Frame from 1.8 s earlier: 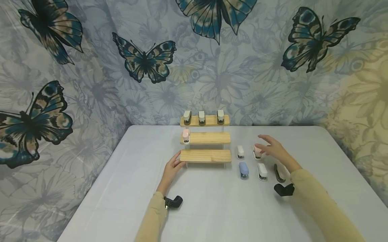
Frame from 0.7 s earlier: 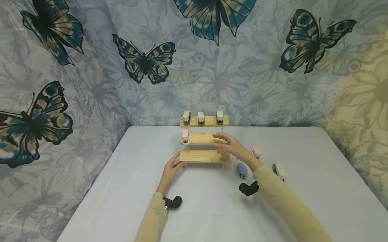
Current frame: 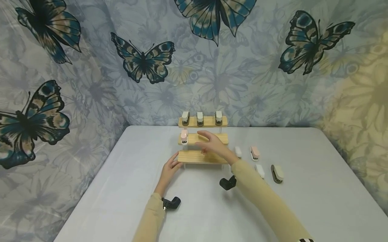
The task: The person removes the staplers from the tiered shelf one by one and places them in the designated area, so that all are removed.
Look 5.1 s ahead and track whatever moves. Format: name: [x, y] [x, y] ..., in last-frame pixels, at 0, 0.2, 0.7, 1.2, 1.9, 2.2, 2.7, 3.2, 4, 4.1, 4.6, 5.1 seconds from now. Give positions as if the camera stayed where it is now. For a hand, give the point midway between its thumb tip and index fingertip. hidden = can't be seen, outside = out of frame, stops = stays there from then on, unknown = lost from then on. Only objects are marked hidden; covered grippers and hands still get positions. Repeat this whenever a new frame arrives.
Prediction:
pink mini stapler: [184, 136] [184, 136] [184, 136] [184, 136] [184, 136] [184, 135] [184, 136] [186, 138] [189, 141] [189, 141] [193, 143] [196, 144]
right hand: [201, 138] [198, 137] [196, 137] [192, 136] [189, 135] [189, 135] [190, 135] [191, 137] [192, 140] [193, 140] [196, 142] [200, 143]

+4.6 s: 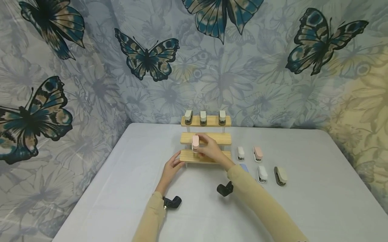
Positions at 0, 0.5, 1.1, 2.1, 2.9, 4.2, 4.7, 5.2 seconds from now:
pink mini stapler: [195, 143] [199, 144] [200, 145] [216, 149] [241, 148] [274, 151] [274, 153] [273, 155]
right hand: [199, 142] [203, 143] [204, 144] [221, 147] [246, 146] [281, 149] [280, 151] [279, 153]

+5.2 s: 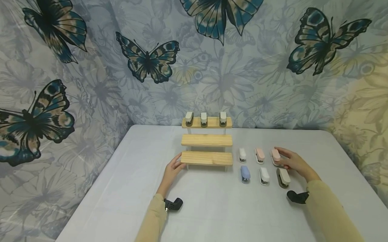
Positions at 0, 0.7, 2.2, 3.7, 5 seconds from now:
right hand: [282, 155] [283, 155] [250, 114] [226, 116] [229, 116]

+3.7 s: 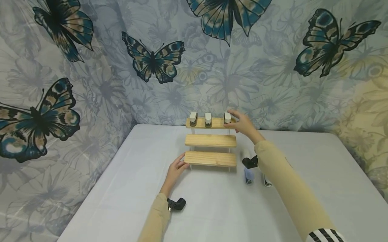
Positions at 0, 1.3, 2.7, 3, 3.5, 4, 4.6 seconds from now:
beige mini stapler: [227, 119] [228, 119] [236, 119] [240, 119] [243, 122] [245, 129] [245, 137]
right hand: [231, 117] [233, 117] [241, 118] [245, 118] [247, 121] [250, 127] [250, 136]

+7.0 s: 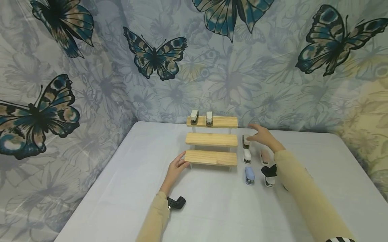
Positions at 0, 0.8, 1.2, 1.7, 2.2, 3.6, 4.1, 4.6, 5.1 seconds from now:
beige mini stapler: [209, 118] [209, 118] [209, 118] [209, 118] [209, 118] [213, 118] [221, 119] [230, 120] [242, 119]
right hand: [253, 131] [230, 112] [216, 113] [214, 114] [213, 114] [219, 115] [226, 118] [236, 118] [248, 118]

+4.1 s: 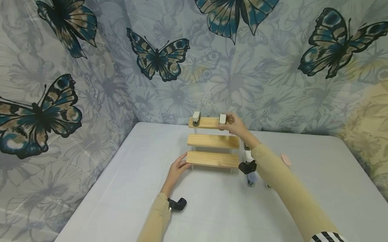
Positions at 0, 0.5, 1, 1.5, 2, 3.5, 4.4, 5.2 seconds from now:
beige mini stapler: [222, 120] [231, 121] [244, 120] [255, 128] [260, 137] [262, 143] stops
right hand: [227, 120] [237, 120] [249, 119] [258, 125] [262, 134] [267, 142] [268, 143] [269, 118]

